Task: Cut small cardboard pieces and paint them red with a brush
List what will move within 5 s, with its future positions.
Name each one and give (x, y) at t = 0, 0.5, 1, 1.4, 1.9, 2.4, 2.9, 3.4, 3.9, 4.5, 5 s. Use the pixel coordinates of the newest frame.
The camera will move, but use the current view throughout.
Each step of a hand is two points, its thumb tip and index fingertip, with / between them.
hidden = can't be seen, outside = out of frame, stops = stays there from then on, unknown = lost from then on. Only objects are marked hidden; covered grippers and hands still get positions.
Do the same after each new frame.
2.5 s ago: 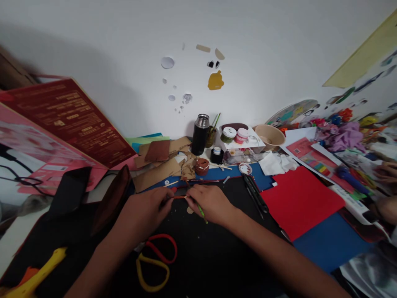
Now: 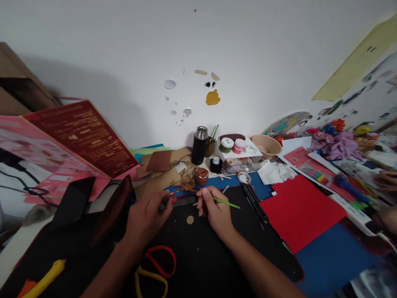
green-handled paintbrush: (213, 198) (213, 199) (215, 200) (213, 202) (215, 200) (215, 199) (215, 200) (212, 200) (213, 200) (209, 204) (208, 205)
thin cardboard strip: (174, 193) (170, 187) (169, 187) (170, 187) (170, 187) (171, 187) (173, 190) (177, 192) (168, 184) (172, 189) (172, 189)
left hand: (168, 199)/(169, 197) (167, 190)/(165, 193) (166, 189)/(163, 194) (166, 189)/(162, 195) (168, 188)/(163, 193) (168, 190)/(165, 192) (168, 192)/(167, 193) (171, 196)/(170, 195) (164, 187)/(155, 196) (167, 193)/(159, 195) (167, 195)/(163, 194)
right hand: (204, 188)/(198, 196) (204, 189)/(199, 196) (206, 191)/(200, 199) (202, 192)/(197, 200) (205, 189)/(199, 197) (206, 189)/(200, 196) (204, 190)/(198, 197) (203, 190)/(197, 197) (205, 191)/(198, 198) (197, 193)/(190, 200) (195, 194)/(189, 203)

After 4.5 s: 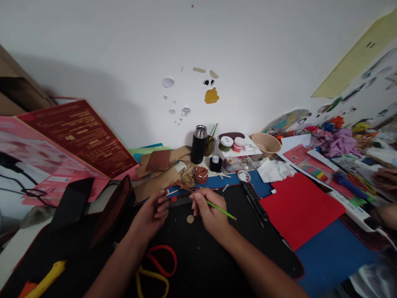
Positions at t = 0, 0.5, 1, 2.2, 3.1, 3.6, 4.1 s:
green-handled paintbrush: (209, 203) (208, 204) (211, 201) (219, 194) (219, 194) (220, 196) (222, 198)
left hand: (167, 192)/(159, 195) (167, 194)/(162, 194) (168, 195)/(164, 193) (168, 194)/(165, 194) (172, 190)/(162, 201) (172, 199)/(172, 198) (173, 199)/(172, 195)
right hand: (197, 192)/(190, 199) (195, 193)/(188, 202) (199, 192)/(191, 200) (209, 183)/(202, 192) (210, 182)/(203, 190) (211, 184)/(205, 192) (212, 186)/(205, 194)

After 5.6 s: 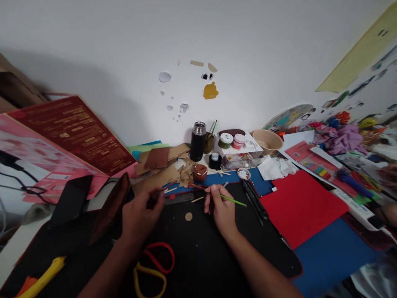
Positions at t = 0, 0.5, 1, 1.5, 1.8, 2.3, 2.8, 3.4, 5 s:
green-handled paintbrush: (220, 195) (216, 199) (215, 201) (213, 201) (212, 201) (212, 201) (211, 201) (209, 202) (213, 201)
thin cardboard strip: (169, 185) (161, 176) (162, 177) (159, 173) (165, 170) (168, 168) (169, 160) (168, 158) (171, 164)
left hand: (160, 193)/(160, 189) (156, 179)/(155, 179) (157, 177)/(155, 179) (153, 174)/(151, 174) (163, 170)/(160, 169) (168, 165)/(164, 167) (172, 162)/(167, 161) (169, 158)/(164, 159) unknown
right hand: (212, 185)/(205, 191) (209, 189)/(202, 198) (207, 191)/(200, 200) (205, 192)/(199, 201) (204, 192)/(198, 201) (204, 192)/(198, 201) (203, 193)/(198, 202) (201, 193)/(196, 203) (206, 191)/(201, 200)

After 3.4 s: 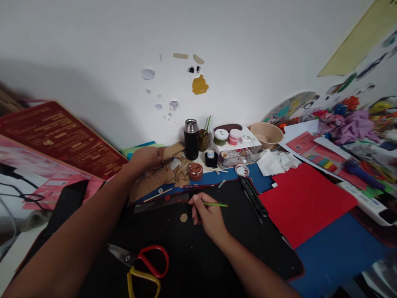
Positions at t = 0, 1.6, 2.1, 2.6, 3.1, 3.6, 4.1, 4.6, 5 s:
green-handled paintbrush: (202, 203) (206, 201) (217, 195) (217, 194) (218, 195) (221, 196) (211, 199) (216, 196) (215, 196)
thin cardboard strip: (191, 201) (191, 201) (191, 201) (191, 201) (194, 200) (173, 185) (180, 190) stops
right hand: (194, 194)/(190, 204) (198, 192)/(194, 201) (210, 184)/(205, 192) (210, 184)/(204, 192) (211, 184)/(205, 192) (212, 185)/(206, 193) (203, 189)/(198, 198) (208, 186)/(203, 194) (207, 186)/(202, 195)

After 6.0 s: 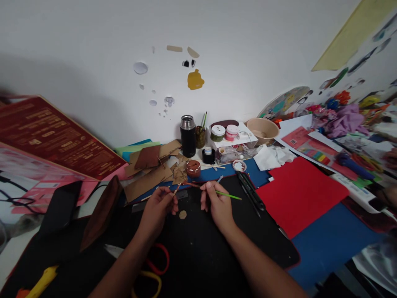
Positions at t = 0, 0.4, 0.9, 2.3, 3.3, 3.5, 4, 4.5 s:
left hand: (177, 193)/(169, 191) (178, 195)/(169, 193) (179, 196)/(170, 194) (173, 196)/(164, 199) (177, 195)/(167, 195) (178, 196)/(169, 196) (179, 198)/(171, 198) (181, 200)/(173, 200)

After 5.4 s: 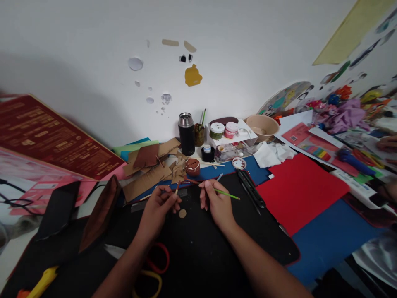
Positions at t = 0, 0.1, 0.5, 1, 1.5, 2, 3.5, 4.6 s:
green-handled paintbrush: (213, 189) (210, 191) (207, 193) (200, 197) (197, 199) (198, 200) (200, 201) (217, 192)
left hand: (180, 194)/(172, 192) (178, 193)/(173, 187) (177, 193)/(174, 190) (180, 197)/(176, 194) (184, 199)/(179, 198) (185, 199)/(181, 200) (180, 196)/(177, 193) (171, 192)/(169, 191)
right hand: (205, 180)/(200, 187) (202, 182)/(196, 189) (198, 185)/(192, 191) (187, 196)/(185, 196) (183, 201)/(182, 199) (184, 199)/(183, 201) (185, 199)/(185, 201) (210, 183)/(199, 190)

